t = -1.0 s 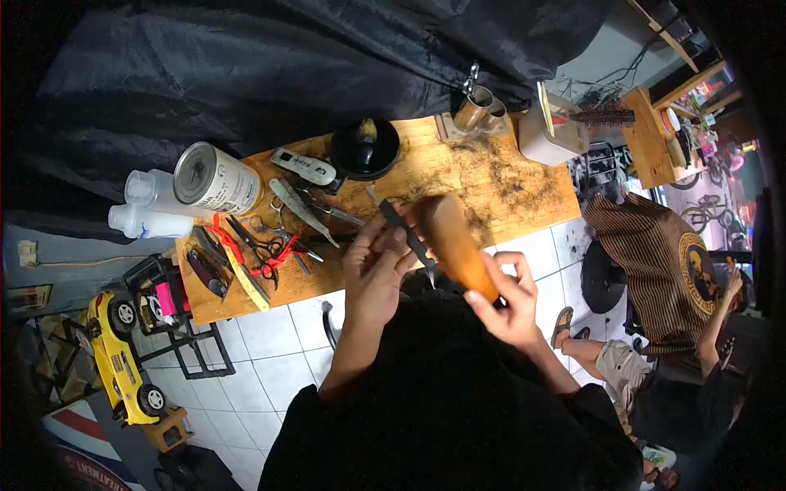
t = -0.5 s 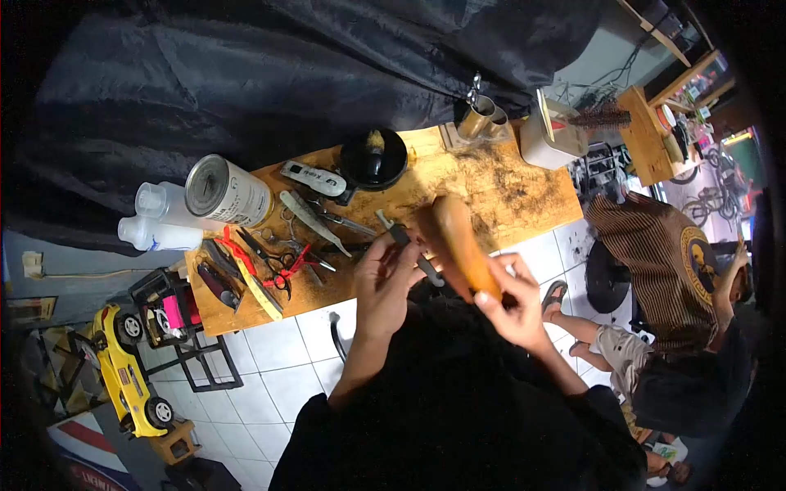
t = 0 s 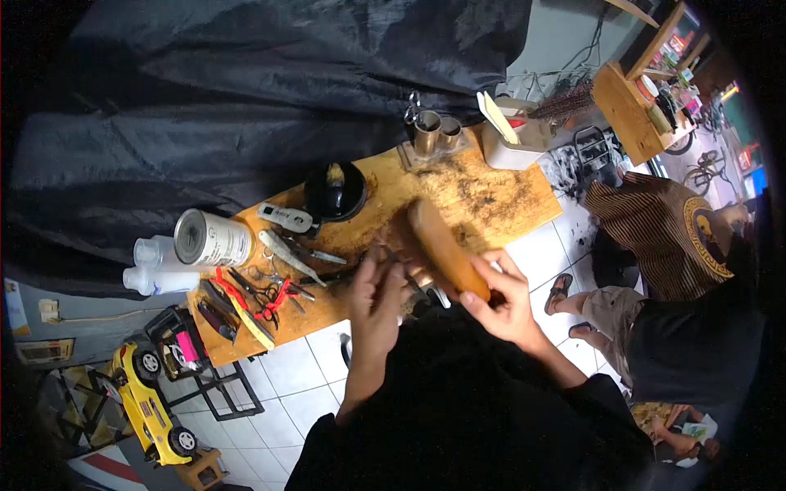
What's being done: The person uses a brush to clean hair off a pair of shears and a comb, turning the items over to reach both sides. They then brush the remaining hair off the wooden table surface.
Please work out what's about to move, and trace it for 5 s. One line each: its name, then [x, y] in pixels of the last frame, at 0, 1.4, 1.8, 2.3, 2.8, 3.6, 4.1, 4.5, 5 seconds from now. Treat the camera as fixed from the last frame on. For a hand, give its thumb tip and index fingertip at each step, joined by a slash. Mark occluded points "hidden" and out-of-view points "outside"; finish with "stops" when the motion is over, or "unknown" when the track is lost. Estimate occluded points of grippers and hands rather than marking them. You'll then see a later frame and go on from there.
wooden hand brush: [442, 250] [496, 210] [459, 221] [349, 270] [352, 292] [356, 230] [456, 256] [484, 197] [467, 197]
black barber shears: [340, 274] [340, 274] [340, 274] [340, 274] [367, 271] [415, 267] [429, 286] [423, 272] [407, 275]
left hand: [400, 269]/[396, 241] [461, 149]/[454, 131] [427, 226]/[420, 215] [361, 315]/[356, 299] [351, 317]/[364, 302] [358, 276]/[384, 258] [412, 257]/[442, 245] [411, 260]/[450, 262] [362, 263]/[426, 252]
right hand: [462, 296]/[466, 259] [520, 235]/[514, 195] [479, 258]/[479, 228] [378, 285]/[370, 252] [380, 290]/[366, 271] [383, 270]/[376, 233] [474, 294]/[467, 260] [488, 235]/[486, 206] [477, 247]/[475, 217]

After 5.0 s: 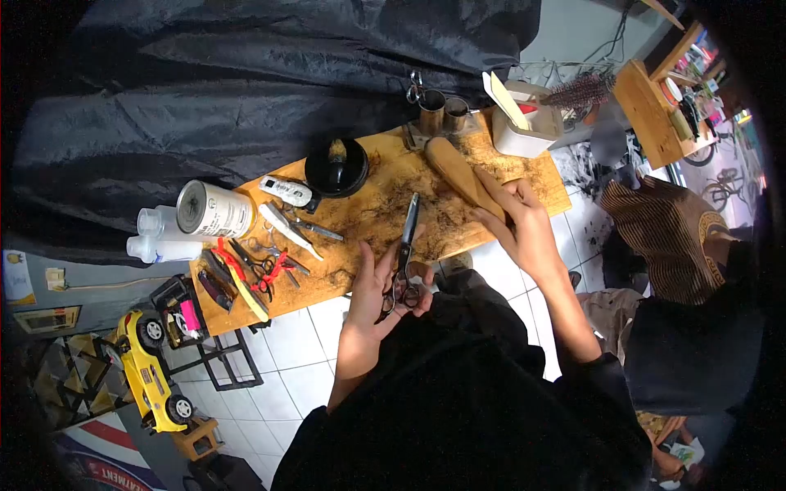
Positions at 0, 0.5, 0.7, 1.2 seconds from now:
wooden hand brush: [467, 180] [471, 172] [413, 331] [436, 237]
left hand: [353, 241]/[421, 234] [393, 241]/[433, 240] [395, 240]/[431, 241] [388, 241]/[420, 225]
right hand: [474, 233]/[474, 202] [479, 221]/[482, 192] [449, 334]/[433, 308] [462, 281]/[461, 243]

